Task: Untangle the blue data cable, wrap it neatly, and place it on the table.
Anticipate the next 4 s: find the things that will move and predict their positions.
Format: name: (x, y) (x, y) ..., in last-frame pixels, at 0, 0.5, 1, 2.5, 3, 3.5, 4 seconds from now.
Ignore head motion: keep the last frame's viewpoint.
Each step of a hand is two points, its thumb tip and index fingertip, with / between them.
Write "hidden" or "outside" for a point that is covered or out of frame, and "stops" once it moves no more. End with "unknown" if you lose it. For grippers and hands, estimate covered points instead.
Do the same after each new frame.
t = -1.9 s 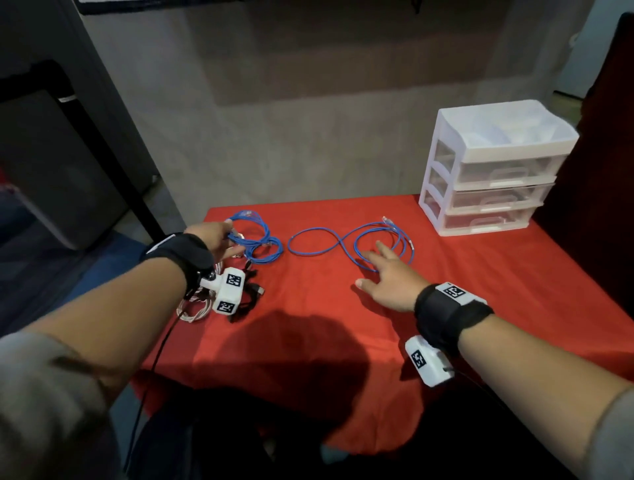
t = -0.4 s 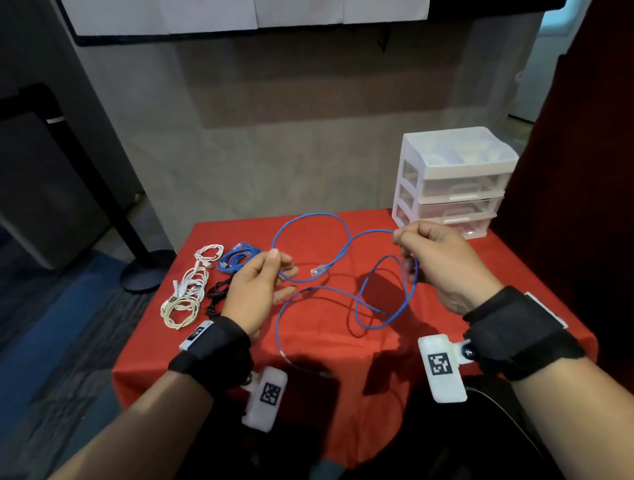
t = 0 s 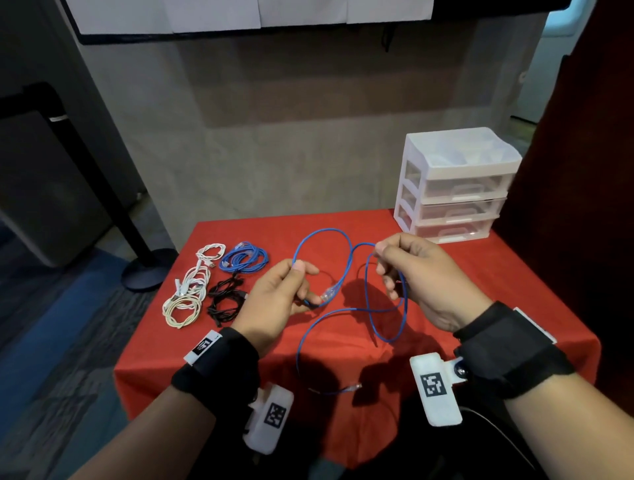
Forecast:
blue network cable with white label: (349, 287) (343, 298) (323, 298) (327, 308) (336, 316) (331, 315) (342, 321)
left hand: (299, 263)/(315, 273) (318, 258)/(340, 262) (288, 244)/(301, 273) (286, 273)/(292, 267) (310, 282)/(328, 284) (304, 285)/(318, 288) (306, 268)/(321, 291)
right hand: (377, 248)/(380, 255) (354, 254)/(348, 271) (350, 308)/(348, 308) (369, 283)/(369, 287) (368, 275)/(363, 281) (337, 352)/(328, 355) (365, 286)/(365, 295)

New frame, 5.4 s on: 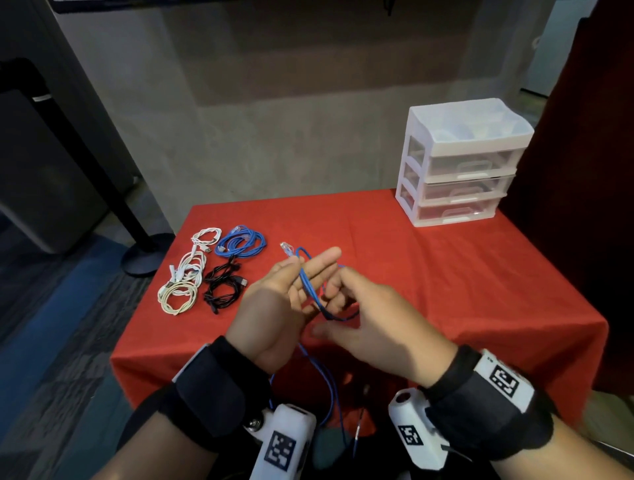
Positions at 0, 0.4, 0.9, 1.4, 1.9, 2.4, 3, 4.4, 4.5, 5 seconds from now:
blue network cable with white label: (315, 297) (335, 305) (328, 302) (319, 284) (340, 280) (312, 351) (292, 297) (289, 251) (294, 251) (328, 264)
left hand: (299, 256)/(319, 260) (271, 243)/(274, 252) (295, 256)/(294, 288) (276, 243)/(287, 265) (309, 265)/(320, 289) (352, 314)/(348, 331) (294, 263)/(284, 270) (250, 200)/(264, 225) (254, 203)/(270, 225) (291, 241)/(306, 259)
right hand: (315, 326)/(331, 306) (353, 288)/(347, 292) (380, 268)/(377, 284) (370, 289)/(372, 304) (371, 252)/(369, 271) (360, 258)/(335, 268) (334, 273)/(352, 287) (339, 259)/(346, 243) (330, 276)/(330, 279) (352, 244)/(354, 255)

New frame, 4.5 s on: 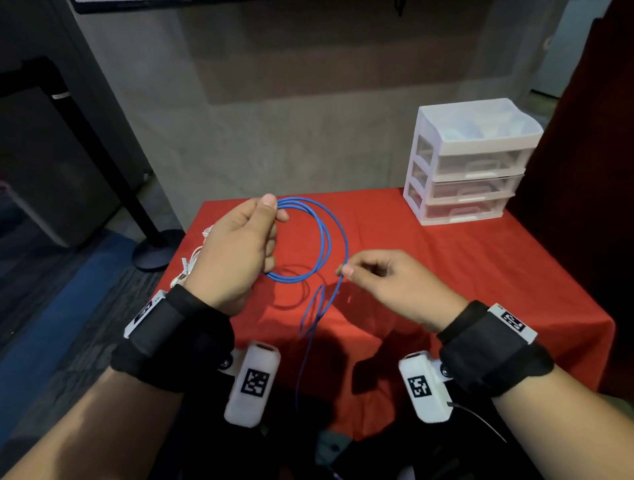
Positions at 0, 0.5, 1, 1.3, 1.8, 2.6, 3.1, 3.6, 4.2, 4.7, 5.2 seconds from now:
blue network cable with white label: (305, 243) (338, 256) (340, 261) (342, 265) (283, 264) (329, 267) (326, 279) (335, 273) (324, 298) (328, 281) (322, 271)
left hand: (268, 196)/(283, 218) (302, 234)/(317, 251) (304, 222)/(326, 244) (320, 223)/(335, 247) (272, 230)/(273, 251) (305, 247)/(328, 260) (317, 232)/(316, 254) (322, 237)/(329, 246) (318, 252)/(314, 281) (307, 232)/(322, 259) (291, 233)/(301, 259)
right hand: (339, 268)/(338, 272) (361, 238)/(364, 247) (373, 265)/(360, 265) (370, 248)/(375, 261) (427, 238)/(406, 248) (342, 293)/(327, 284) (384, 256)/(380, 216) (343, 259)/(338, 263) (376, 223)/(376, 242) (344, 261)/(340, 265) (350, 258)/(341, 260)

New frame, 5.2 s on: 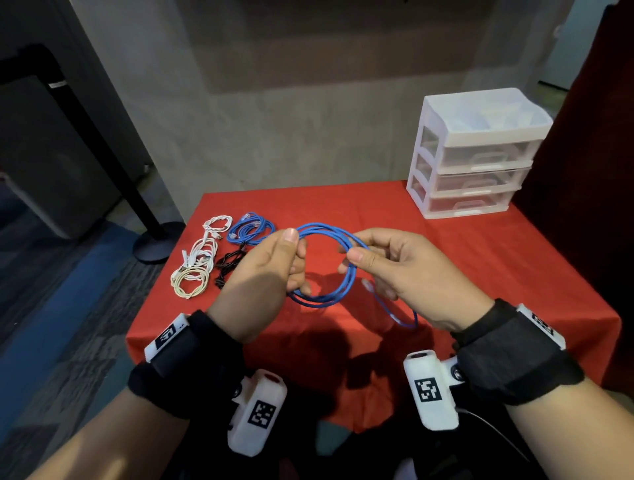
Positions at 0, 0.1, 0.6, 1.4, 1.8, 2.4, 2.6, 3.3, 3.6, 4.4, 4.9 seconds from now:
blue network cable with white label: (324, 265) (297, 250) (286, 252) (345, 262) (258, 228) (312, 235) (324, 235) (329, 264) (323, 253) (330, 240) (318, 229)
left hand: (293, 226)/(303, 252) (266, 217)/(281, 241) (255, 221)/(269, 243) (313, 225)/(328, 246) (218, 199)/(234, 213) (269, 225)/(292, 235) (283, 228)/(305, 240) (310, 222)/(321, 245) (304, 212)/(310, 230) (322, 220)/(326, 212) (306, 208)/(315, 211)
right hand: (352, 252)/(344, 254) (365, 264)/(358, 269) (396, 238)/(381, 238) (349, 240)/(345, 221) (396, 257)/(392, 275) (348, 243)/(338, 244) (329, 262)/(319, 258) (365, 248)/(347, 229) (362, 239)/(347, 248) (356, 192)/(348, 197) (323, 235)/(322, 222)

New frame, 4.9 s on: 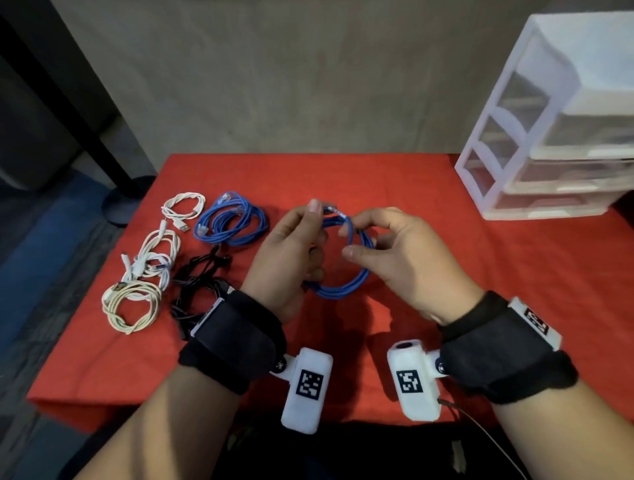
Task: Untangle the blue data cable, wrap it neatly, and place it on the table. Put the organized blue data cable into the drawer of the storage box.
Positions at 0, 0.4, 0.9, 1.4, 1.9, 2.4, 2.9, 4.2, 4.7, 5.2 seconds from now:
blue network cable with white label: (337, 255) (333, 243) (320, 232) (324, 239) (263, 209) (249, 214) (245, 222) stops
clear plastic drawer: (565, 175) (565, 175) (565, 175) (565, 175) (565, 175) (565, 175) (565, 175) (578, 203) stops
left hand: (316, 206)/(330, 210) (309, 201)/(318, 206) (290, 182)/(304, 184) (293, 198)/(289, 224) (226, 188)/(233, 186) (217, 198)/(208, 209) (505, 69)/(512, 66) (609, 105)/outside (375, 154)/(383, 146) unknown
right hand: (341, 254)/(341, 234) (347, 235)/(347, 231) (368, 244)/(355, 239) (356, 230)/(351, 218) (279, 205)/(279, 201) (270, 213)/(263, 206) (524, 208)/(517, 202) outside (464, 227)/(467, 217) unknown

